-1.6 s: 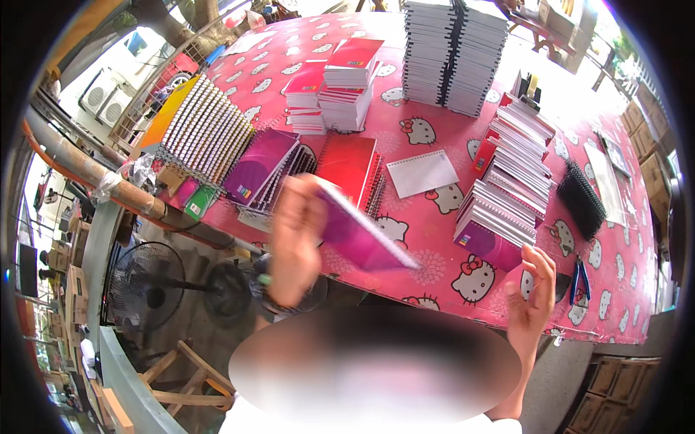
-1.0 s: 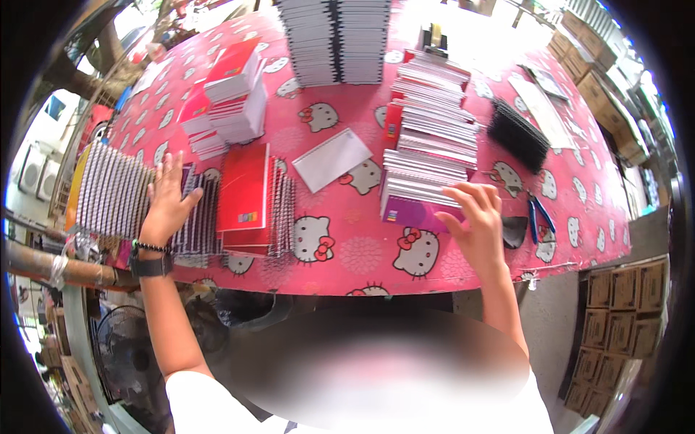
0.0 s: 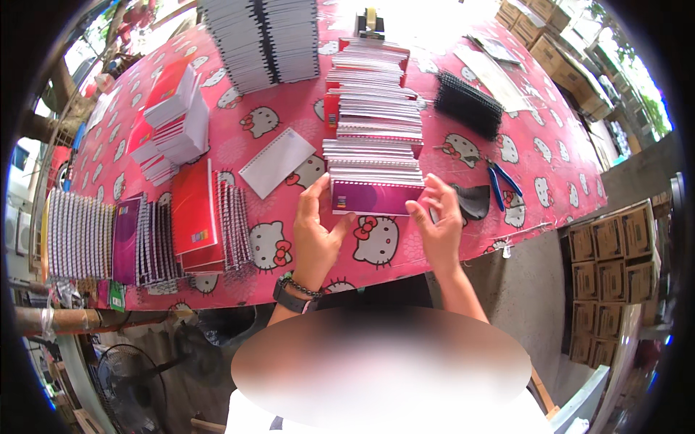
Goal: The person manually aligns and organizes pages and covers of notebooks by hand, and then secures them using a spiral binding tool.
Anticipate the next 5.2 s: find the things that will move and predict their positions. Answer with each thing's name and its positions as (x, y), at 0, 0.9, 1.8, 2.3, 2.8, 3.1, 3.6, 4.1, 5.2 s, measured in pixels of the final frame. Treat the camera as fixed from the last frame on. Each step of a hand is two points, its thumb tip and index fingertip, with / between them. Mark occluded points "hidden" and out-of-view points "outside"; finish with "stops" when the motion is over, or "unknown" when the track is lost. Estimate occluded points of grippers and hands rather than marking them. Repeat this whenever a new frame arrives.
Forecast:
purple-covered notebook: (376, 199) (364, 223) (360, 240) (357, 249) (365, 243) (360, 251) (361, 258) (331, 264) (325, 250)
loose purple cover: hidden hidden hidden (361, 220) (369, 208) stops
left hand: (353, 211)/(327, 176) (320, 227)/(315, 210) (318, 241)/(319, 227) (320, 252)/(318, 226) (349, 259)/(331, 242) (349, 267)/(331, 250) (344, 277)/(336, 267) (321, 285)/(320, 276) (305, 212)/(296, 192)
right hand: (405, 206)/(426, 176) (402, 243)/(403, 231) (415, 264)/(406, 254) (403, 224)/(406, 220) (388, 249)/(388, 241) (374, 265)/(381, 253) (380, 263)/(381, 248) (355, 258)/(352, 244) (365, 258)/(361, 238)

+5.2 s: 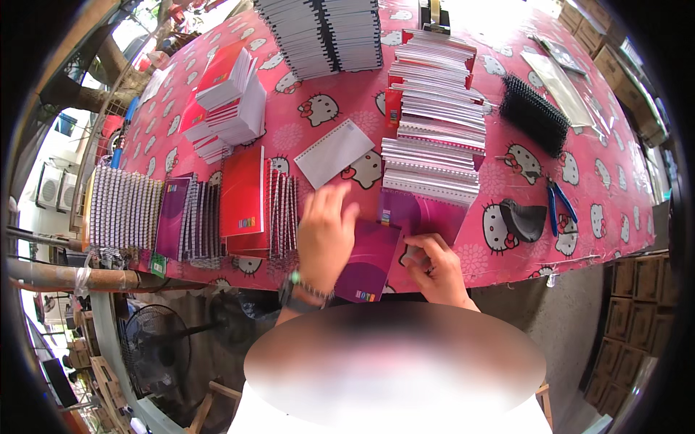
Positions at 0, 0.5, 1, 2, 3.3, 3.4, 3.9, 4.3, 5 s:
thin stack of white punched pages: (333, 153) (338, 164) (380, 253) (393, 274) stops
left hand: (356, 208)/(348, 187) (343, 163)/(318, 144) (385, 247)/(367, 209) (418, 301)/(403, 232) (407, 296)/(409, 256) (406, 296)/(409, 257) (393, 293)/(406, 266) (397, 299)/(407, 274) (396, 300)/(408, 274)
right hand: (410, 263)/(409, 242) (415, 260)/(409, 248) (395, 251)/(393, 235) (392, 280)/(401, 253) (390, 272)/(401, 256) (390, 272)/(401, 256) (391, 274)/(401, 261) (395, 280)/(403, 264) (396, 279)/(404, 263)

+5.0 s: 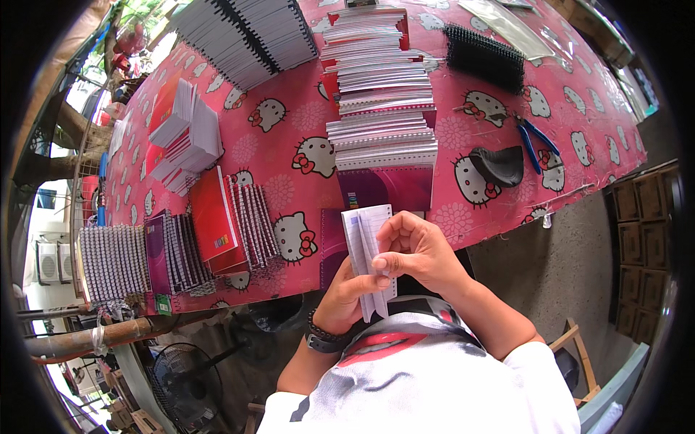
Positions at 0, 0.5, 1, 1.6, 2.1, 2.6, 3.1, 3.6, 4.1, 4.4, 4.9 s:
purple-covered notebook: (333, 241) (333, 241) (333, 241) (333, 241) (333, 241) (333, 241) (333, 241) (333, 241) (333, 241) (336, 255) (340, 256)
thin stack of white punched pages: (369, 258) (374, 259) (378, 260) (358, 247) (347, 246) (311, 240) (269, 152) (295, 152) stops
few white lined sheets: hidden hidden hidden hidden (409, 235) (434, 221) (445, 215) (417, 224) (439, 206) (443, 211) (439, 216)
left hand: (382, 280)/(390, 250) (390, 283)/(390, 243) (400, 282)/(395, 241) (381, 262)/(363, 217) (341, 250)/(360, 224) (307, 248)/(325, 202) (299, 161)/(266, 136) (385, 257)/(387, 239) (378, 284)/(358, 244) (364, 296)/(359, 264) (344, 293)/(345, 279)
right hand: (374, 259)/(382, 241) (372, 265)/(382, 243) (375, 266)/(383, 243) (404, 244)/(394, 220) (413, 228)/(411, 219) (443, 214)/(441, 200) (461, 205)/(459, 189) (435, 219)/(437, 202) (454, 207)/(457, 186) (456, 212)/(459, 193) (450, 217)/(452, 199)

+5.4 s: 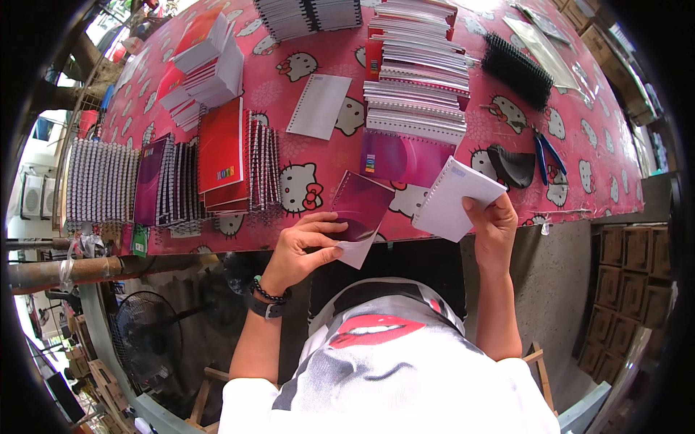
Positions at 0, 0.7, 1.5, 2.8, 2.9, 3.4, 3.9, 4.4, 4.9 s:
purple-covered notebook: (357, 216) (356, 216) (352, 217) (373, 214) (369, 223) (371, 222) (398, 187) stops
loose purple cover: (405, 158) (405, 158) (405, 158) (401, 190) (401, 196) (396, 186) (412, 148) stops
few white lined sheets: (456, 199) (452, 199) (390, 207) hidden hidden hidden hidden hidden hidden
left hand: (339, 253)/(340, 245) (325, 235)/(329, 237) (348, 265)/(341, 250) (355, 225)/(341, 215) (351, 230)/(338, 218) (355, 226)/(342, 212) (378, 205)/(362, 177) (384, 212)/(362, 168) (383, 209)/(372, 194)
right hand: (466, 203)/(473, 186) (462, 205)/(470, 192) (408, 219)/(402, 203) (429, 211)/(447, 174) (428, 211)/(444, 177) (428, 194)/(437, 162) (430, 207)/(440, 174) (420, 204)/(427, 175) (413, 208)/(421, 193)

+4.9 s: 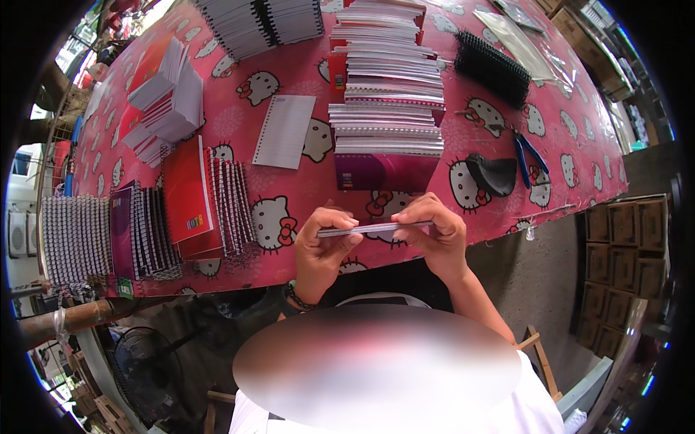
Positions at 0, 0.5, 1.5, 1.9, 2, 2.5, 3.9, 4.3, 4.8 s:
purple-covered notebook: (374, 229) (369, 220) (372, 226) (369, 226) (371, 226) (368, 230) (375, 237) (373, 234) (369, 247)
black spiral coil: hidden hidden hidden (496, 65) (499, 65) (460, 230) (433, 251) (459, 253) (449, 277)
black rubber binding pad: (492, 175) (492, 175) (492, 175) (492, 175) (492, 175) (492, 175) (492, 175) (485, 158) (474, 166)
left hand: (362, 238)/(349, 225) (362, 230)/(333, 199) (387, 234)/(395, 215) (394, 233)/(400, 222) (400, 234)/(407, 223) (403, 240)/(404, 229) (414, 253)/(417, 235) (414, 252)/(413, 235) (388, 258)/(377, 243)
right hand: (393, 235)/(400, 219) (396, 218)/(400, 211) (483, 82)/(484, 74) (491, 76)/(487, 65) (507, 81)/(503, 66) (444, 240)/(438, 223) (432, 248)/(429, 212) (473, 172)/(504, 157) (460, 178)/(489, 158)

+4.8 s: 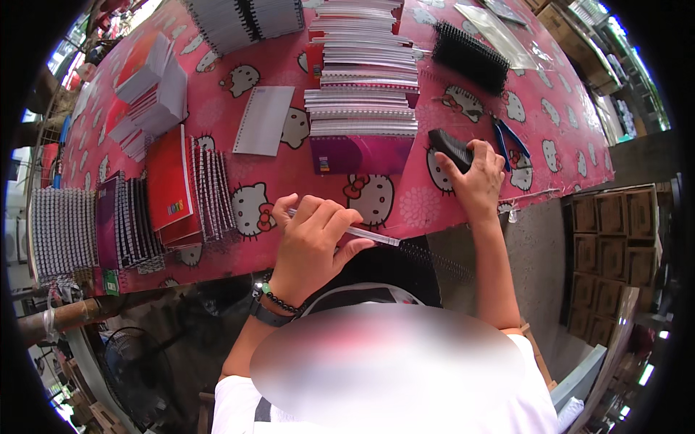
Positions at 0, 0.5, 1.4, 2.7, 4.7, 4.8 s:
purple-covered notebook: (347, 229) (351, 240) (351, 240) (356, 239) (180, 249) (170, 249)
black spiral coil: (430, 257) (417, 258) (395, 257) (360, 241) (191, 212) (179, 213)
black rubber binding pad: (454, 152) (451, 236) (397, 224) (345, 210) (442, 199) (442, 199)
left hand: (367, 240)/(356, 225) (363, 250)/(354, 237) (350, 245)/(320, 218) (345, 238)/(324, 214) (153, 262)/(142, 260) (149, 263)/(131, 252)
right hand: (439, 163)/(469, 144) (455, 256)/(434, 219) (417, 270)/(394, 227) (366, 242)/(359, 199) (231, 252)/(220, 226) (218, 249)/(201, 224)

